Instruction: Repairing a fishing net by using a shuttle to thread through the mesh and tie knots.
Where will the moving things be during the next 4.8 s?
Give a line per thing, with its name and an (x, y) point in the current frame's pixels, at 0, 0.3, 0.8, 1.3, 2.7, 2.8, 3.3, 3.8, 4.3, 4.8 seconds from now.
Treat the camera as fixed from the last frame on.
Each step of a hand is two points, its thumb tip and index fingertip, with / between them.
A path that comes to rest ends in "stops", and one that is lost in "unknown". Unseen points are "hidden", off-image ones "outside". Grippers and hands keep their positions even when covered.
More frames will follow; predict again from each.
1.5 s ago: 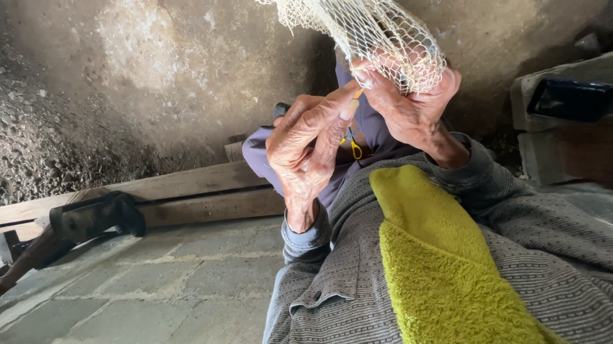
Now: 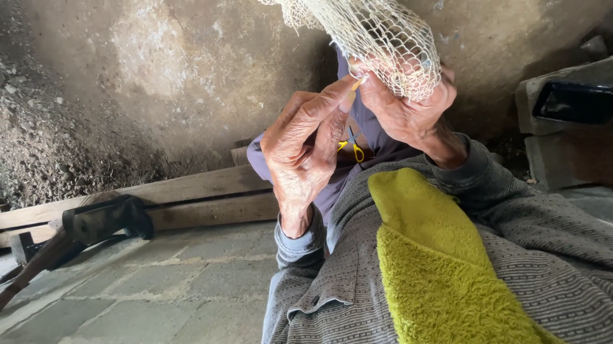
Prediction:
orange-tipped netting shuttle with white twine: (353, 88) (354, 86) (355, 86) (354, 88) (352, 93) (351, 94) (351, 91) (349, 88) (340, 88) (350, 128)
left hand: (346, 104)/(347, 86) (346, 102)/(347, 81) (348, 104)/(346, 92) (353, 104)/(348, 79) (348, 112)/(344, 101) (346, 111)/(343, 100) (348, 107)/(346, 91) (346, 102)/(343, 88) (338, 104)/(334, 90) (346, 140)/(342, 121)
right hand: (363, 69)/(390, 66) (365, 71)/(379, 74) (363, 63)/(387, 63) (368, 63)/(381, 57) (359, 63)/(374, 59) (358, 64)/(372, 59) (359, 67)/(366, 62) (358, 67)/(369, 63) (359, 66)/(372, 63) (387, 77)/(393, 70)

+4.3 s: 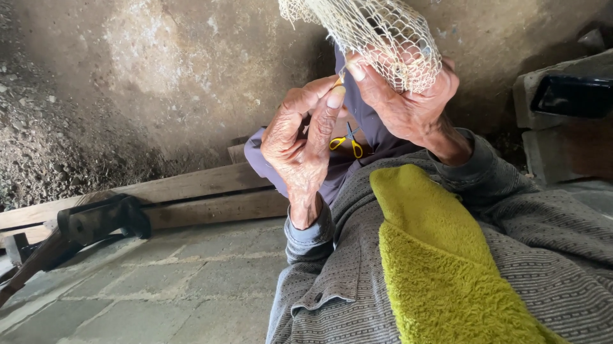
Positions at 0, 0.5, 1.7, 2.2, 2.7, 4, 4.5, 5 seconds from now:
white fishing net: (381, 38) (376, 29) (345, 57) (331, 45) (333, 84) (337, 91) (329, 105) (333, 102)
orange-tipped netting shuttle with white twine: (338, 83) (349, 124) (365, 147) (349, 137) (301, 143) (262, 126) (255, 147) (263, 146)
left hand: (337, 99)/(332, 85) (345, 137)/(341, 118) (364, 164)/(362, 146) (349, 155)/(346, 136) (274, 127)/(302, 86) (278, 103)/(276, 96) (282, 116)/(276, 117) (280, 114)/(280, 108)
right hand: (357, 61)/(370, 58) (386, 72)/(392, 65) (365, 100)/(355, 100) (352, 86)/(345, 80) (344, 108)/(335, 96) (343, 101)/(330, 92) (330, 102)/(320, 86) (345, 87)/(338, 77)

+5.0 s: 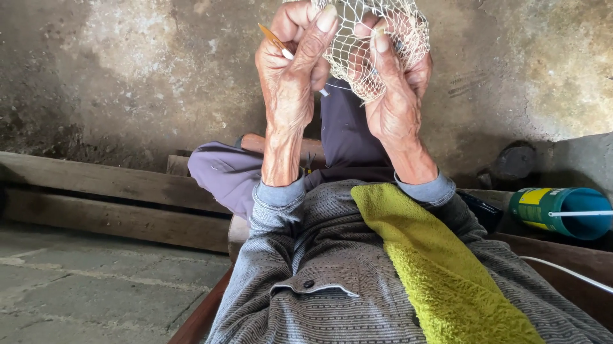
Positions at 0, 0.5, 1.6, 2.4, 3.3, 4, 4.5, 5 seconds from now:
orange-tipped netting shuttle with white twine: (289, 55) (289, 56) (295, 59) (292, 58) (297, 59) (298, 59) (303, 60) (336, 100)
left hand: (328, 23)/(326, 23) (330, 24)/(328, 27) (333, 27)/(327, 31) (332, 27)/(326, 28) (337, 31)/(331, 30) (336, 29)/(330, 31) (343, 33)/(335, 32) (349, 41)/(346, 37)
right hand: (379, 41)/(378, 30) (380, 48)/(379, 31) (381, 10)/outside (379, 39)/(373, 19) (390, 37)/(384, 27) (374, 28)/(372, 24) (367, 44)/(378, 23) (365, 45)/(364, 35)

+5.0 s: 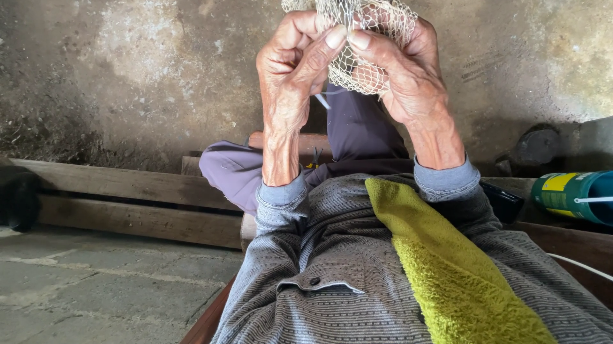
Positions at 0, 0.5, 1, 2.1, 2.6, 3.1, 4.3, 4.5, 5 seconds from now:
white fishing net: (364, 40) (361, 42) (365, 41) (372, 39) (378, 40) (385, 35) (384, 37) (380, 41) (375, 42)
orange-tipped netting shuttle with white twine: (321, 99) (342, 127) (342, 127) (342, 127) (342, 127) hidden (170, 51) (151, 68) (130, 66)
left hand: (335, 37)/(333, 33) (327, 37)/(324, 44) (330, 36)/(327, 40) (327, 36)/(326, 33) (331, 40)/(328, 26) (356, 118)/(340, 79) (111, 51)/outside (90, 74)/(80, 16) (92, 63)/(70, 11)
right hand: (354, 39)/(353, 29) (372, 36)/(378, 25) (375, 31)/(376, 39) (398, 35)/(384, 26) (412, 28)/(395, 18) (418, 25)/(406, 13) (418, 30)/(397, 17) (411, 32)/(394, 22) (409, 34)/(398, 19)

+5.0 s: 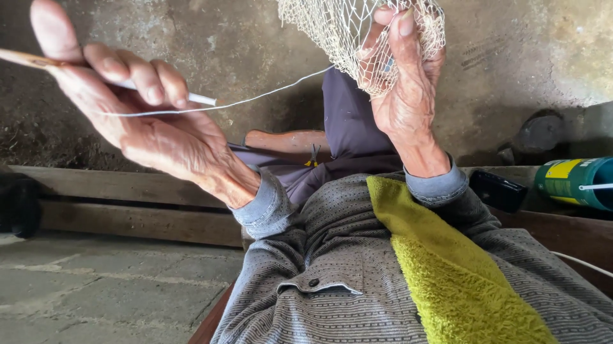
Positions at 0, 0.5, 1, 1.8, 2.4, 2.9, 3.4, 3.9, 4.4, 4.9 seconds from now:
white fishing net: (367, 38) (377, 39) (382, 38) (392, 36) (405, 33) (409, 34) (413, 36) stops
orange-tipped netting shuttle with white twine: (105, 77) (321, 41) (339, 54) (359, 53) (373, 52) (377, 52) (379, 55) (375, 58) (378, 54) (378, 50)
left hand: (66, 76)/(40, 20) (316, 63)/(321, 34) (363, 72)/(358, 39) (350, 73)/(360, 42) (356, 69)/(368, 39) (355, 66)/(374, 37) (357, 71)/(375, 40) (355, 70)/(377, 39) (357, 67)/(378, 39) (359, 65)/(379, 37)
right hand: (403, 28)/(391, 12) (409, 29)/(394, 16) (408, 28)/(397, 18) (384, 49)/(395, 26) (398, 47)/(406, 27) (397, 43)/(408, 19) (398, 46)/(412, 15) (396, 47)/(424, 3) (394, 45)/(408, 23) (391, 47)/(419, 14)

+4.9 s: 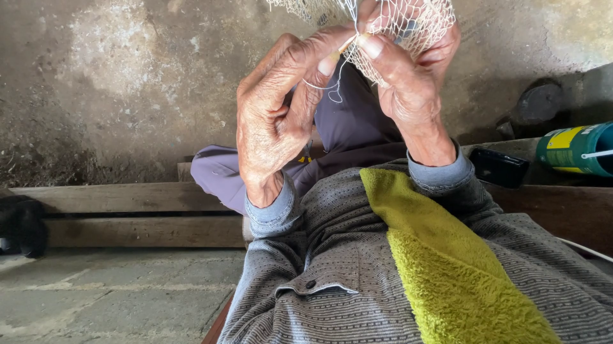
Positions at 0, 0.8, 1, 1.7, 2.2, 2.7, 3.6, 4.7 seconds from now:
orange-tipped netting shuttle with white twine: (342, 49) (345, 45) (348, 50) (337, 48) (352, 52) (349, 51) (360, 48) (365, 49)
left hand: (326, 65)/(344, 34) (332, 60)/(347, 30) (334, 66)/(351, 36) (326, 64)/(327, 29) (341, 68)/(351, 38) (333, 65)/(348, 37) (341, 67)/(357, 34) (350, 66)/(357, 43)
right hand: (364, 39)/(388, 2) (364, 37)/(383, 17) (367, 42)/outside (357, 42)/(359, 27) (374, 34)/(371, 23) (369, 34)/(379, 13) (375, 30)/(371, 22) (377, 34)/(363, 42)

